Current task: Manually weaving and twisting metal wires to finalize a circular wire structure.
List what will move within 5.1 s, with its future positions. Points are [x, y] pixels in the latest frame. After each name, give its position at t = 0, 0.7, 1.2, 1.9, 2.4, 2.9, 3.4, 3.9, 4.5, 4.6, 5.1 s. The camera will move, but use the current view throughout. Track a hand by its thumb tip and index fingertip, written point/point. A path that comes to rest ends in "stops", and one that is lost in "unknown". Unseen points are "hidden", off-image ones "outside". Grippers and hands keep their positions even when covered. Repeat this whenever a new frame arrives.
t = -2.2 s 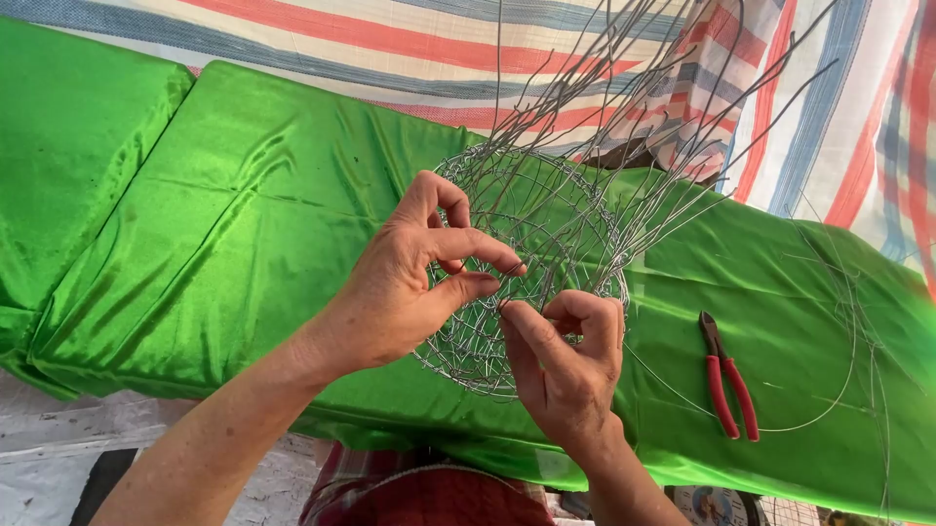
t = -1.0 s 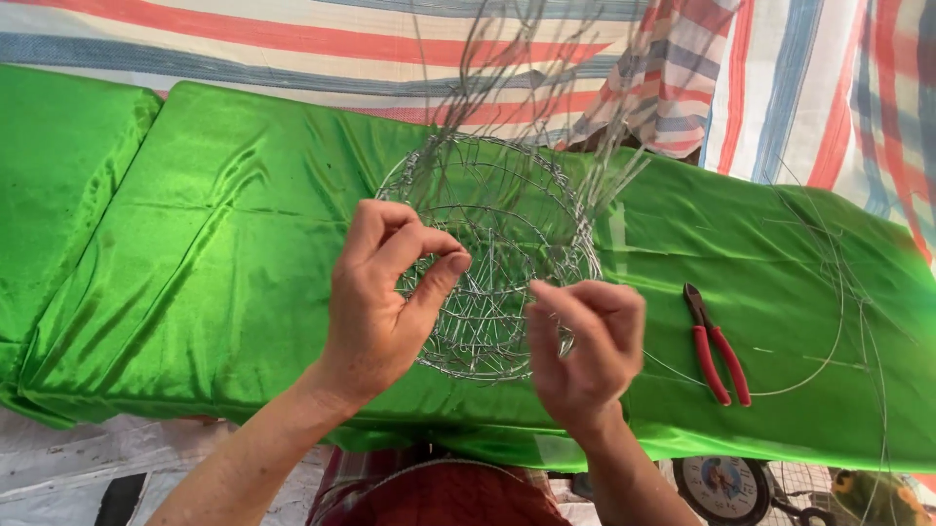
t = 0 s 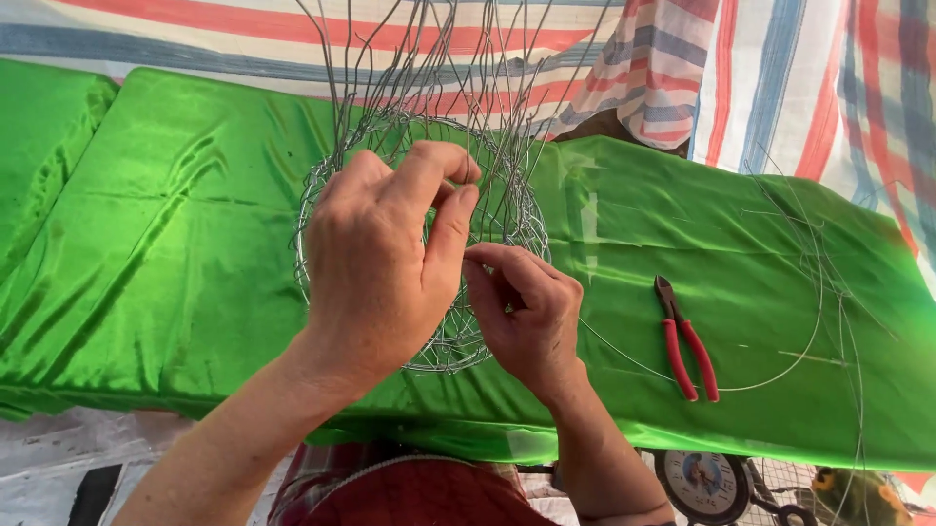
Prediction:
round woven wire basket: [421, 243] [433, 251] [429, 249] [421, 246] [421, 249] [423, 246] [422, 244] [449, 213] [427, 227] [429, 227] [425, 235]
left hand: [464, 188]/[466, 181] [509, 200]/[479, 178] [481, 181]/[452, 210] [443, 168]/[435, 217] [478, 192]/[460, 211] [466, 246]/[438, 203] [318, 248]/[298, 196] [328, 201]/[318, 123] [276, 258]/[265, 231] [300, 321]/[263, 287] [255, 338]/[235, 297]
right hand: [472, 264]/[467, 264] [474, 282]/[477, 285] [471, 273]/[468, 276] [479, 277]/[475, 286] [482, 276]/[472, 278] [506, 273]/[501, 270] [555, 255]/[550, 203] [611, 261]/[613, 199] [518, 337]/[512, 320] [517, 342]/[517, 321] [547, 315]/[552, 289]

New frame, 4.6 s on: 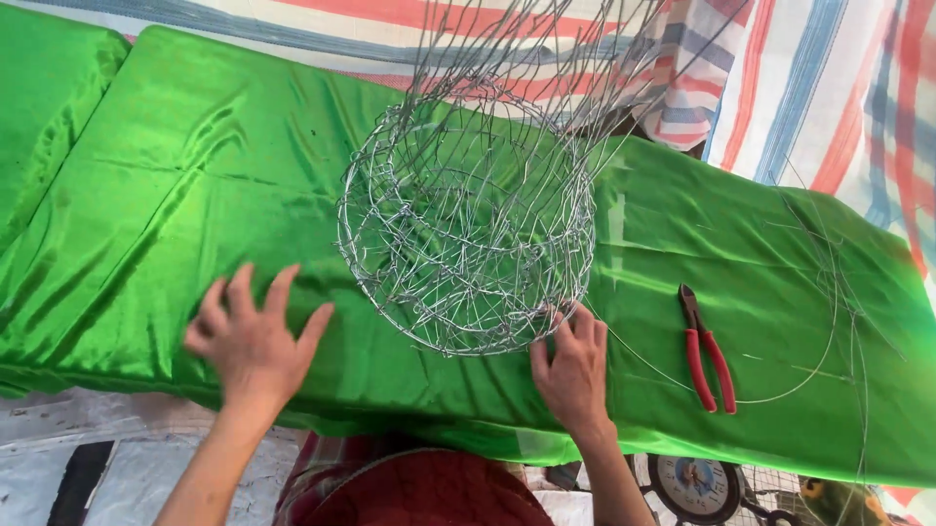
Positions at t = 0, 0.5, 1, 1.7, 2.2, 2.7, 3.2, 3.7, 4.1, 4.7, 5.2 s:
round woven wire basket: [468, 219] [471, 229] [471, 229] [477, 231] [474, 234] [471, 234] [467, 238] [476, 235] [474, 235] stops
left hand: [326, 307]/[288, 270] [288, 325]/[264, 279] [468, 307]/[389, 190] [329, 165]/[338, 120] [492, 93]/[488, 85] [497, 114]/[497, 105] [492, 121]/[482, 112] [519, 79]/[504, 96] [517, 99]/[510, 101] [479, 58]/[488, 68] [354, 130]/[398, 167]
right hand: [543, 341]/[544, 319] [583, 316]/[587, 290] [619, 273]/[624, 214] [560, 264]/[588, 208] [556, 268]/[584, 212] [558, 269]/[585, 212] [560, 278]/[585, 219] [562, 273]/[589, 217] [565, 265]/[589, 213] [566, 271]/[582, 219] [568, 268]/[596, 215]

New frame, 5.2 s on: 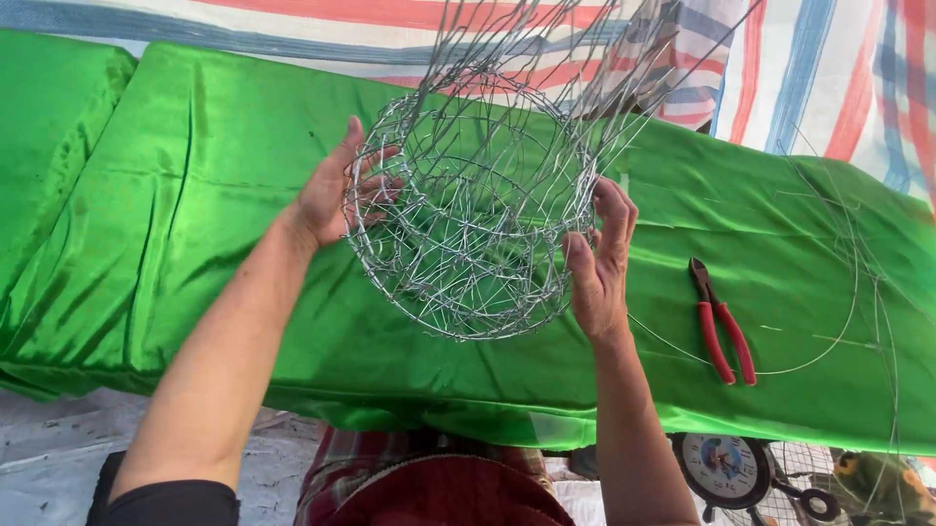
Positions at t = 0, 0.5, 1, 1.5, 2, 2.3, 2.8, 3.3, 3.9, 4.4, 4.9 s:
round woven wire basket: [471, 209] [459, 193] [467, 214] [457, 216] [457, 217] [457, 217] [446, 216] [437, 221] [422, 213] [434, 219] [450, 212]
left hand: [351, 116]/[398, 153] [315, 90]/[369, 123] [271, 214]/[255, 196] [304, 210]/[306, 157] [479, 305]/[446, 224] [423, 312]/[397, 264] [397, 304]/[363, 281] [365, 288]/[356, 279] [291, 243]/[306, 244] [319, 171]/[326, 159] [341, 155]/[341, 163]
right hand: [569, 234]/[595, 181] [562, 229]/[603, 158] [584, 241]/[624, 209] [564, 242]/[598, 214] [537, 298]/[563, 248] [509, 302]/[517, 263] [519, 310]/[514, 276] [522, 309]/[526, 298] [506, 312]/[519, 316] [511, 319]/[524, 322] [503, 314]/[506, 298]

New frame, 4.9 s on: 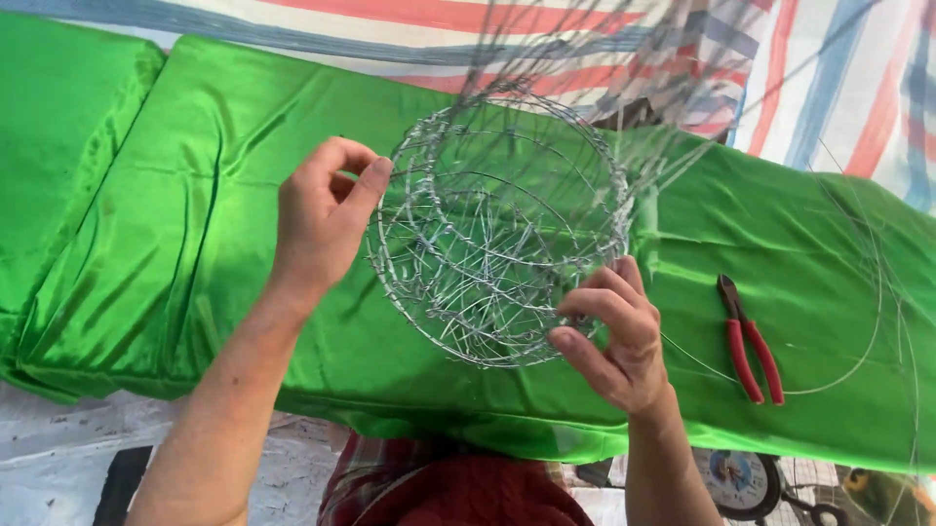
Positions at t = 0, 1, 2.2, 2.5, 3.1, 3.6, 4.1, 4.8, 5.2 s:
round woven wire basket: [499, 228] [534, 224] [524, 238] [521, 244] [539, 253] [537, 260] [525, 258] [513, 257] [513, 246]
left hand: [387, 166]/[385, 173] [541, 243]/[535, 214] [566, 212]/[557, 206] [574, 195]/[553, 217] [580, 188]/[580, 201] [584, 201]/[609, 177] [582, 205]/[615, 176] [583, 211]/[608, 161] [585, 232]/[585, 145]
right hand: [552, 336]/[553, 318] [615, 243]/[626, 227] [545, 268]/[541, 269] [558, 275]/[554, 287] [551, 286]/[547, 284] [586, 276]/[600, 277] [603, 237]/[587, 237] [603, 231]/[602, 268] [624, 240]/[610, 236]

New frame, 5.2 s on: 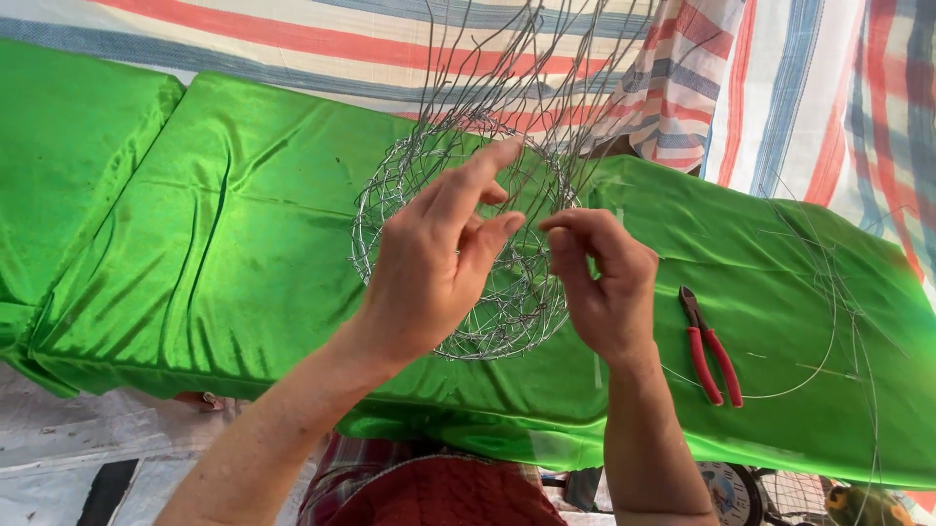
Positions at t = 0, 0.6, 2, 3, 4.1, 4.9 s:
round woven wire basket: [468, 238] [489, 237] [484, 244] [489, 244] [486, 236] [470, 236]
left hand: [518, 220]/[508, 148] [411, 211]/[388, 155] [519, 225]/[521, 205] [523, 227]/[535, 216] stops
right hand: [557, 232]/[547, 230] [594, 204]/[579, 179] [558, 296]/[592, 245] [561, 221]/[566, 213] [553, 203]/[560, 198] [543, 206]/[557, 233]

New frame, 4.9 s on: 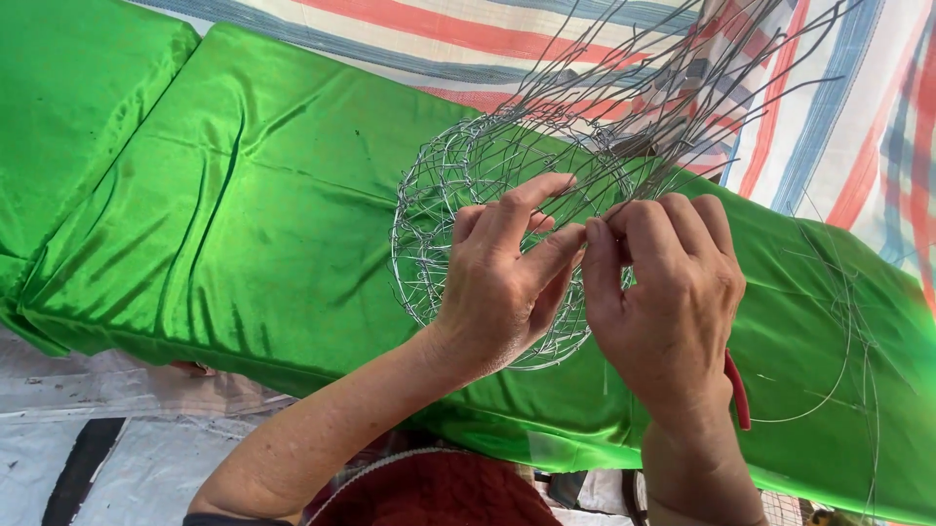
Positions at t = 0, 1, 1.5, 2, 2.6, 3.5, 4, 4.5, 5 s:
round woven wire basket: [513, 238] [551, 235] [550, 236] [553, 235] [553, 237] [548, 240] [551, 237] [554, 238] [544, 238]
left hand: [578, 238]/[589, 229] [567, 251]/[575, 244] [553, 243]/[555, 248] [570, 238]/[583, 227] [582, 228]/[605, 204] [578, 223]/[563, 245] [585, 226]/[569, 247] [577, 233]/[577, 218] [586, 254]/[565, 225]
right hand: [600, 214]/[613, 247] [650, 249]/[664, 237] [586, 275]/[594, 268] [582, 272]/[593, 270] [594, 244]/[599, 263] [587, 240]/[595, 275] [584, 241]/[594, 278] [594, 244]/[605, 234] [617, 231]/[612, 238]

